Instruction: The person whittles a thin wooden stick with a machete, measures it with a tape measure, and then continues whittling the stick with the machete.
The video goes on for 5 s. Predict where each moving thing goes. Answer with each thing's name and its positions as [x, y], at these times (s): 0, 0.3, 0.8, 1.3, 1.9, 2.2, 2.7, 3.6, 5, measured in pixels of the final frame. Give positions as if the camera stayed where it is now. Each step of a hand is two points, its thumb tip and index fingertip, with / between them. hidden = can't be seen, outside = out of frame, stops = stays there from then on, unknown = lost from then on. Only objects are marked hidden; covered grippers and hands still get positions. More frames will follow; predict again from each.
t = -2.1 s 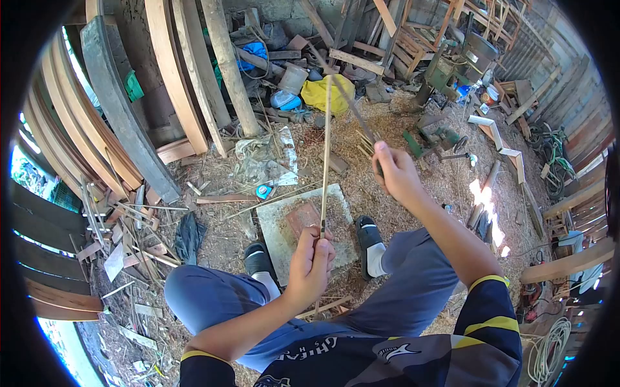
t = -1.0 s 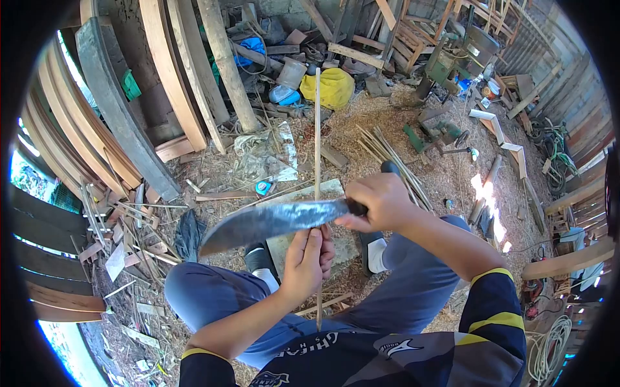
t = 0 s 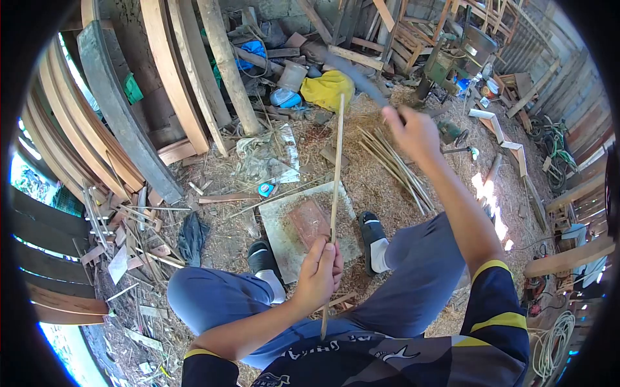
thin wooden stick: [334, 215] [321, 211] [330, 214] [329, 219] [326, 206] [330, 215] [330, 219] [330, 215] [333, 210]
machete with black handle: [360, 81] [324, 163] [353, 103] [313, 199] [318, 221] [354, 112] [334, 154] [360, 105] [360, 96]
left hand: [331, 244]/[339, 250] [321, 232]/[328, 242] [329, 235]/[336, 243] [325, 239]/[331, 250] [325, 236]/[329, 250] [327, 237]/[333, 250] [328, 241]/[332, 253] [327, 240]/[332, 253] [332, 243]/[338, 254]
right hand: [385, 114]/[399, 120] [360, 180]/[374, 171] [379, 133]/[393, 140] [346, 201]/[369, 186] [352, 217]/[375, 198] [384, 145]/[402, 147] [361, 167]/[382, 158] [385, 135]/[405, 136] [392, 125]/[405, 134]

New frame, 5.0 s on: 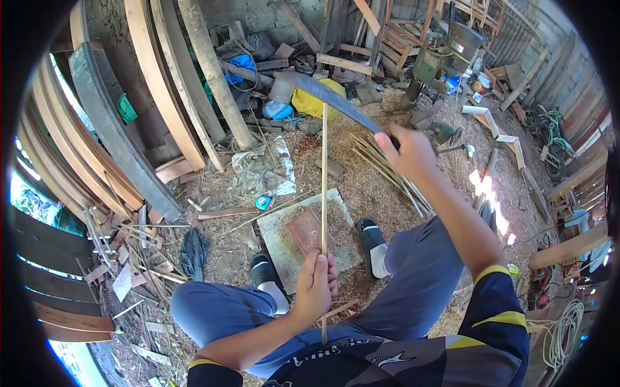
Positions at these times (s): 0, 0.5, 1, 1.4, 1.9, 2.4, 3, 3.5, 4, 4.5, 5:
thin wooden stick: [324, 223] [321, 219] [323, 223] [324, 209] [329, 223] [329, 229] [327, 234] [327, 226] [329, 228] [322, 238] [325, 228]
machete with black handle: [344, 106] [326, 147] [310, 178] [304, 230] [347, 105] [309, 227] [304, 228] [307, 190] [354, 105] [318, 228] [321, 184]
left hand: [324, 254]/[332, 265] [323, 251]/[330, 257] [323, 257]/[331, 265] [326, 256]/[334, 261] [331, 260]/[337, 264] [334, 264]/[339, 268] [329, 263]/[336, 268] stops
right hand: [378, 133]/[392, 140] [362, 176]/[374, 174] [346, 188]/[364, 174] [343, 230]/[358, 209] [373, 144]/[387, 147] [345, 210]/[362, 189] [341, 227]/[357, 204] [347, 202]/[363, 189] [378, 141]/[393, 144] [351, 222]/[365, 200] [360, 197]/[373, 185]

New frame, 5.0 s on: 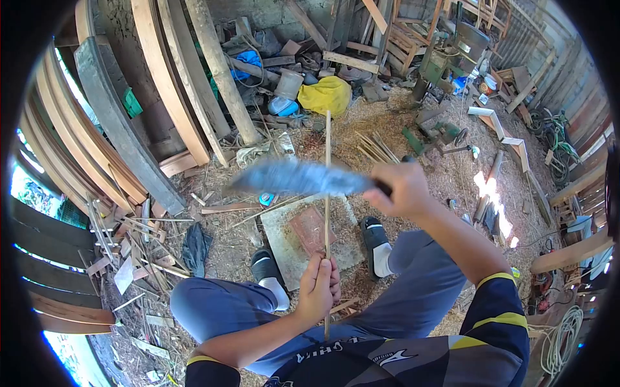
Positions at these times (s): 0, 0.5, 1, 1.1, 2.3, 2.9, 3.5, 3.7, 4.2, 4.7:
thin wooden stick: [327, 224] [333, 234] [323, 219] [324, 219] [334, 221] [314, 211] [316, 229] stops
machete with black handle: [325, 180] [336, 135] [341, 111] [338, 117] [347, 118] [302, 227] [303, 212] [302, 239] [333, 119] [306, 245]
left hand: [327, 259]/[333, 267] [330, 263]/[337, 271] [326, 257]/[332, 259] [327, 256]/[332, 258] [332, 237]/[338, 237] [316, 233]/[325, 241] [318, 237]/[325, 245] [319, 241]/[326, 249] stops
right hand: [363, 194]/[377, 183] [362, 156]/[378, 146] [364, 147]/[364, 176] [354, 156]/[358, 176] [341, 169]/[343, 172] [334, 230]/[354, 209] [337, 218]/[359, 200] [335, 240]/[348, 217] [364, 149]/[383, 149] [338, 241]/[353, 219]

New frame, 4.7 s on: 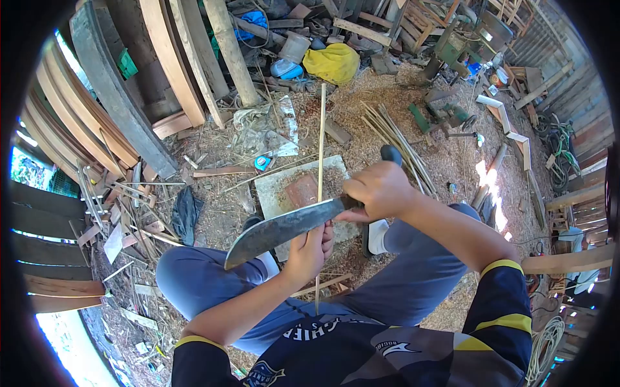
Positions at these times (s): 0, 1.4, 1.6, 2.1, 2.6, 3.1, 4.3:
thin wooden stick: [320, 196] [316, 208] [317, 204] stops
machete with black handle: [305, 218] [302, 200] [305, 194] [306, 193] [358, 71] [311, 178] [334, 115]
right hand: [340, 216]/[359, 193] [339, 204]/[362, 184] [341, 190]/[365, 169] [339, 201]/[366, 180] [381, 106]/[403, 114] [347, 188]/[373, 166] [363, 140]/[386, 137]

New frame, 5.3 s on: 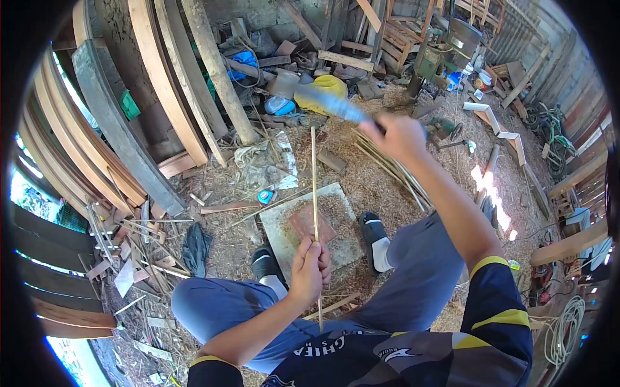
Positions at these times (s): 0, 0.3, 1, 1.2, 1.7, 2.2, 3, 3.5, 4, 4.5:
thin wooden stick: [316, 227] [314, 224] [321, 220] [319, 220] [319, 222] [322, 224] [322, 226] [324, 225] [322, 210] [321, 230]
machete with black handle: [334, 104] [322, 151] [328, 114] [306, 205] [335, 122] [335, 115] [330, 138] [350, 97] [312, 229] [304, 222]
right hand: [361, 134]/[381, 134] [352, 169]/[369, 162] [356, 143]/[373, 143] [340, 208]/[356, 189] [364, 149]/[380, 145] [361, 141]/[381, 139] [361, 163]/[380, 157] [371, 126]/[392, 133] [342, 225]/[354, 200] [338, 220]/[354, 201]

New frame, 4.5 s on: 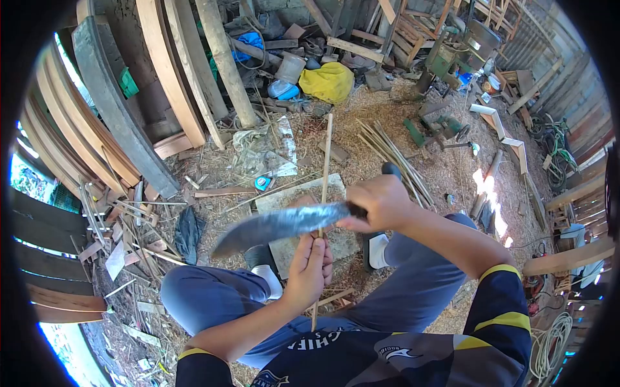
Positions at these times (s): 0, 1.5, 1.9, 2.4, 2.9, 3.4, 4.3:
machete with black handle: [305, 219] [307, 219] [308, 218] [310, 215] [347, 118] [323, 180] [370, 89]
left hand: [319, 239]/[325, 248] [324, 237]/[325, 233] [322, 236]/[318, 237] [317, 236]/[327, 243] [321, 237]/[329, 247] [322, 232]/[327, 241] [326, 241]/[331, 252]
right hand: [342, 219]/[360, 200] [342, 224]/[362, 204] [341, 218]/[363, 200] [344, 219]/[366, 202] [375, 148]/[395, 148] [353, 190]/[378, 173] [389, 128]/[407, 136]

